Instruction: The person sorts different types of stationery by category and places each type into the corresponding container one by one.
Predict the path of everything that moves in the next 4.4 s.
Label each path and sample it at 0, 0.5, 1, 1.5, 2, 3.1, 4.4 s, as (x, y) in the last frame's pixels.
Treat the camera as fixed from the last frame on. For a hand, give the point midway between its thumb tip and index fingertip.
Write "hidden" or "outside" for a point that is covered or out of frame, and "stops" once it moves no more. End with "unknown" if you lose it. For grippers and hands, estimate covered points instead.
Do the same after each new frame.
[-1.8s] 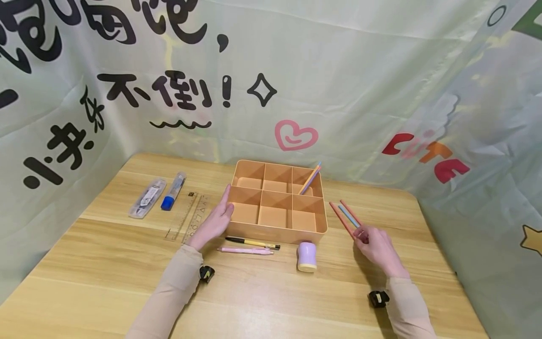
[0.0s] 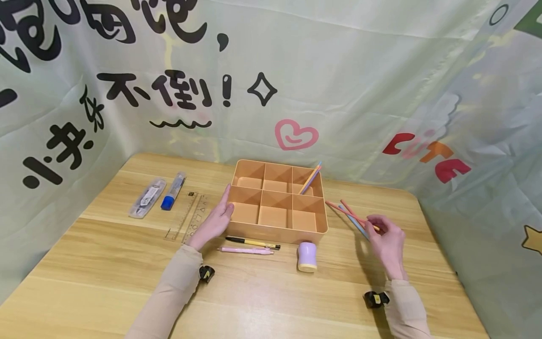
red pencil: (351, 215) (351, 216) (351, 218) (349, 219) (349, 218) (352, 208) (348, 201)
right hand: (373, 222) (372, 220) (369, 220) (366, 222) (364, 220) (374, 213) (378, 207)

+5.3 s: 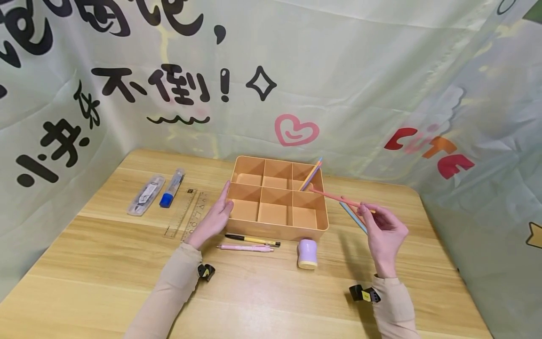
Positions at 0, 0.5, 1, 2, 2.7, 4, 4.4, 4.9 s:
red pencil: (341, 200) (339, 200) (337, 201) (336, 202) (330, 203) (330, 193) (331, 186) (327, 185)
right hand: (370, 206) (366, 208) (364, 209) (362, 210) (353, 214) (351, 191) (349, 178) (347, 176)

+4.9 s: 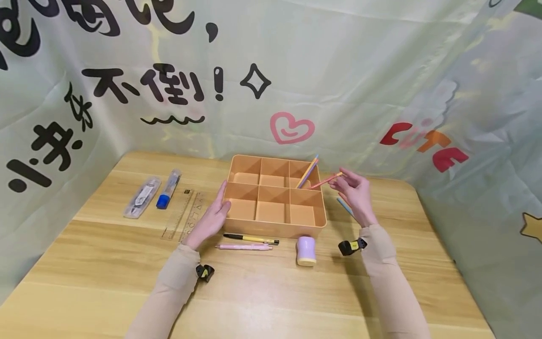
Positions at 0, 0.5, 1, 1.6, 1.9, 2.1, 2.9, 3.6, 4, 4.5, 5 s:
light blue pencil: (350, 212) (350, 212) (350, 212) (350, 212) (359, 219) (360, 219) (359, 220) (365, 217) (374, 209) (380, 203) (391, 193)
right hand: (343, 172) (355, 200) (363, 224) (367, 233) (370, 234) (372, 233) (375, 237) (379, 233) (384, 228) (390, 218) (402, 207)

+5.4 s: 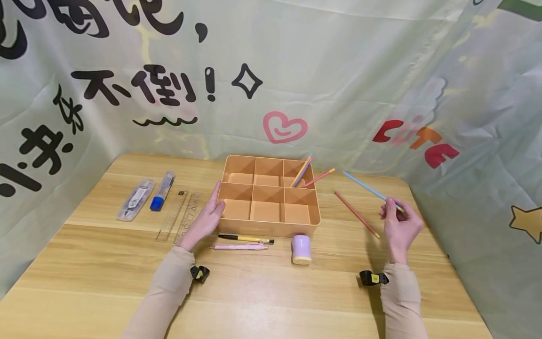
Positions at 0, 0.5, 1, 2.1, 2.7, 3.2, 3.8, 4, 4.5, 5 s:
light blue pencil: (373, 190) (374, 189) (374, 188) (374, 189) (366, 180) (339, 174) (319, 171) (317, 172) (314, 173) (306, 169)
right hand: (395, 198) (396, 197) (395, 196) (399, 192) (391, 181) (362, 167) (333, 162) (330, 164) (333, 163) (347, 181)

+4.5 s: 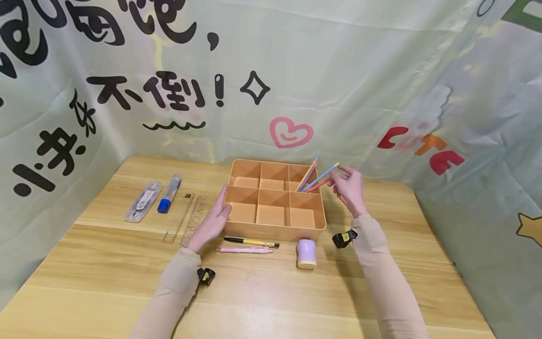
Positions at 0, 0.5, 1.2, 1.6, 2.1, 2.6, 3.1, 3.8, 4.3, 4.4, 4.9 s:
red pencil: (344, 202) (344, 202) (344, 202) (344, 202) (344, 202) (344, 202) (364, 226) (364, 225) (367, 219) stops
right hand: (338, 168) (352, 186) (369, 209) (371, 214) (374, 225) (376, 235) (374, 240) (375, 239) (377, 237) stops

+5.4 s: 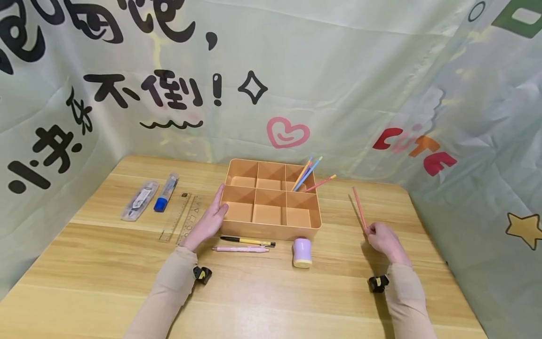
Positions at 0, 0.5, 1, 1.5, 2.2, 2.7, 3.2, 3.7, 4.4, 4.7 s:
red pencil: (362, 213) (361, 212) (362, 212) (363, 211) (365, 209) (365, 205) (365, 201) (363, 198) (360, 197) (355, 200)
right hand: (374, 235) (373, 233) (374, 233) (374, 232) (374, 229) (374, 225) (375, 222) (375, 219) (372, 218) (366, 219)

